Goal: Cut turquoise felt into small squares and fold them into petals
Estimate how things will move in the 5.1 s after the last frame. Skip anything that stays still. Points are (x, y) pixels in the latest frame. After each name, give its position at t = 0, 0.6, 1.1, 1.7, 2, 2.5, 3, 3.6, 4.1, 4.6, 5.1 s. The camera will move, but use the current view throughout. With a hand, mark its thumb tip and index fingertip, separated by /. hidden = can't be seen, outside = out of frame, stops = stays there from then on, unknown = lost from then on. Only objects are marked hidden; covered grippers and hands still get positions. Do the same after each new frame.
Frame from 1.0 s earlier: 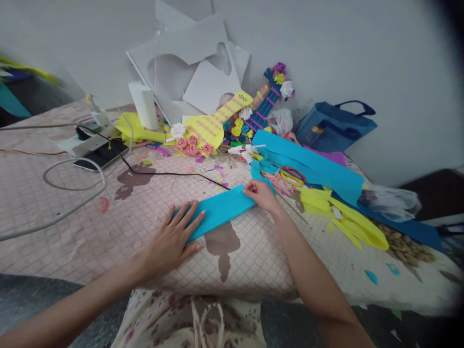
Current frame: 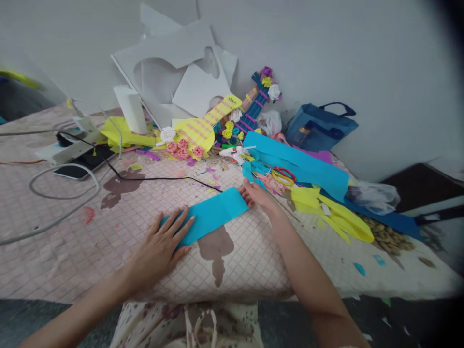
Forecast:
turquoise felt strip: (210, 215) (201, 222) (201, 218) (204, 212) (219, 202) (219, 198) (226, 192) (228, 186) (226, 178) (202, 181) (204, 210)
right hand: (242, 178)/(240, 196) (233, 194)/(238, 195) (234, 194)/(240, 193) (238, 185)/(243, 188) (250, 179)/(254, 181) (253, 179)/(255, 181) (259, 176)/(261, 178) (259, 176)/(262, 179) (249, 184)/(253, 187) (233, 196)/(234, 200) (230, 188)/(229, 193)

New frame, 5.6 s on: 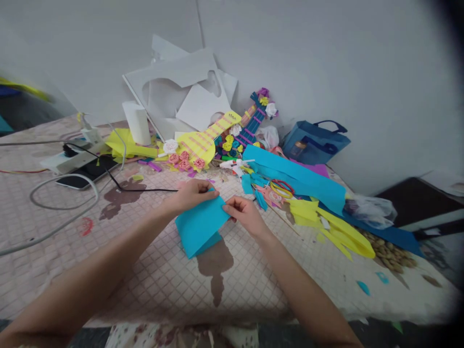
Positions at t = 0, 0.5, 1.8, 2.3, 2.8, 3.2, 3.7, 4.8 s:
turquoise felt strip: (202, 224) (203, 224) (203, 214) (202, 214) (195, 208) (184, 200) (180, 198) (182, 202)
scissors with red and yellow handles: (280, 189) (280, 189) (280, 189) (288, 183) (301, 174) (246, 206) (231, 223) (234, 225)
left hand: (220, 194)/(210, 199) (219, 192)/(214, 197) (205, 204)/(213, 198) (204, 205)/(213, 199) (200, 197)/(210, 191) (186, 188)/(194, 179) (183, 185)/(192, 175) (185, 193)/(194, 184)
right hand: (224, 207)/(227, 211) (225, 205)/(227, 210) (276, 186)/(279, 183) unknown

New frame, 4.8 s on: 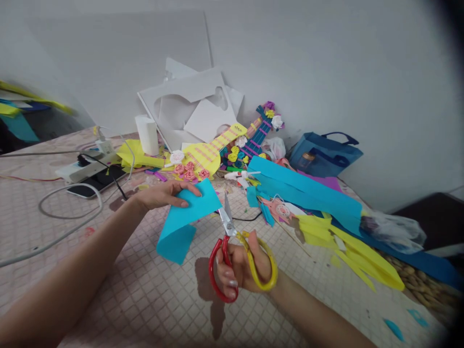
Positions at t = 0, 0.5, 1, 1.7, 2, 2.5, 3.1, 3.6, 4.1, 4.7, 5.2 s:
turquoise felt strip: (185, 215) (184, 215) (183, 216) (184, 216) (185, 219) (185, 218) (186, 220) (187, 223) (186, 224) (188, 226) (189, 227)
left hand: (188, 206)/(198, 197) (187, 204)/(196, 195) (187, 204)/(196, 195) (186, 206)/(196, 197) (187, 210)/(199, 201) (188, 209)/(199, 200) (190, 212)/(202, 204) (192, 216)/(204, 208) (190, 215)/(202, 207) (193, 219)/(205, 211) (192, 221)/(205, 213)
right hand: (252, 227)/(220, 262) (249, 229)/(226, 262) (248, 230)/(230, 263) (248, 233)/(221, 267) (249, 231)/(222, 265) (250, 232)/(229, 268) (250, 232)/(224, 268) stops

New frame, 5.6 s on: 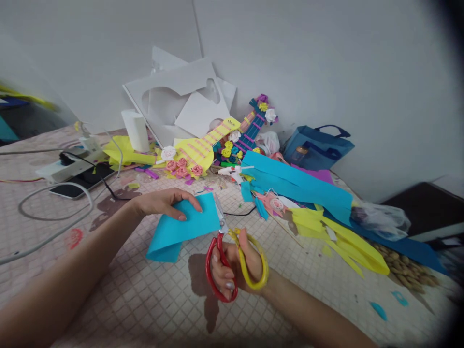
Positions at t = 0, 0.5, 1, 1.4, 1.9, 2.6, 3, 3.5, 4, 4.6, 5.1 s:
turquoise felt strip: (181, 226) (180, 227) (180, 228) (180, 224) (182, 218) (192, 220) (201, 221) (201, 226) (202, 226) (205, 216) (205, 212)
scissors with red and yellow handles: (231, 246) (230, 246) (231, 244) (246, 222) (256, 212) (255, 216) stops
left hand: (185, 221)/(199, 212) (184, 222)/(197, 214) (184, 224)/(198, 216) (184, 217)/(197, 209) (191, 208)/(201, 200) (201, 194)/(209, 177) (197, 191)/(195, 177) (189, 184)/(184, 183) (183, 182)/(183, 181) (184, 180)/(183, 178) (191, 185)/(192, 178)
right hand: (243, 226)/(217, 260) (241, 228)/(218, 261) (240, 228)/(221, 259) (238, 221)/(238, 224) (257, 216)/(261, 206) (211, 215)/(203, 216) (209, 228)/(212, 228) (210, 231)/(217, 231) (212, 228)/(221, 237) (225, 221)/(214, 216) (221, 224)/(214, 224)

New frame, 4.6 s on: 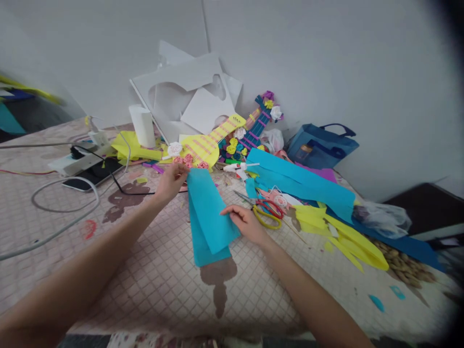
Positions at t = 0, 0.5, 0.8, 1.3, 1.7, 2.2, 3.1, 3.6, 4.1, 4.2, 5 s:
turquoise felt strip: (212, 211) (213, 207) (216, 204) (223, 207) (223, 211) (225, 217) (225, 218) (225, 219) (225, 222) (225, 222) (224, 226)
left hand: (191, 175)/(190, 173) (199, 180)/(200, 174) (211, 189)/(214, 185) (218, 196)/(219, 192) (218, 198)/(216, 197) (223, 200)/(220, 191) (223, 204)/(206, 206) (224, 204)/(207, 207) (223, 201)/(211, 208) (223, 201)/(212, 208) (224, 203)/(218, 208)
right hand: (231, 216)/(221, 211) (228, 219)/(222, 218) (233, 209)/(230, 204) (232, 206)/(229, 199) (234, 208)/(233, 194) (236, 204)/(234, 205) (237, 204)/(243, 213) (238, 203)/(244, 213) (237, 203)/(247, 216) (237, 203)/(246, 216) (234, 206)/(243, 217)

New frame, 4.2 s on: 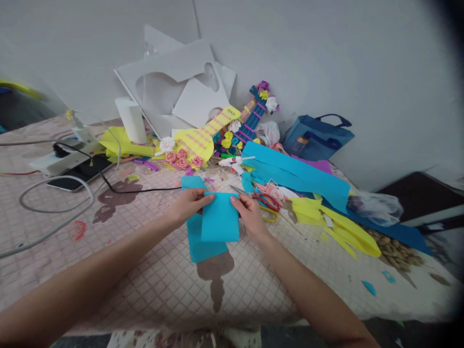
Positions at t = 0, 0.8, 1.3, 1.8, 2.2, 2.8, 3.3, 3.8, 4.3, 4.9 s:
turquoise felt strip: (220, 217) (220, 222) (215, 212) (222, 199) (227, 196) (222, 200) (220, 202) (221, 198) (220, 206) (220, 206)
left hand: (218, 196)/(206, 204) (219, 199)/(213, 203) (212, 191)/(205, 198) (221, 206)/(217, 204) (222, 215)/(220, 210) (220, 204)/(215, 207) (217, 197)/(208, 205) (214, 196)/(206, 200) (211, 194)/(210, 197) (217, 198)/(209, 206)
right hand: (232, 198)/(242, 210) (229, 201)/(238, 212) (221, 210)/(221, 210) (230, 201)/(232, 204) (234, 198)/(241, 205) (230, 201)/(231, 204) (229, 202)/(230, 200) (233, 200)/(233, 196) (236, 203)/(233, 203) (241, 196)/(234, 193)

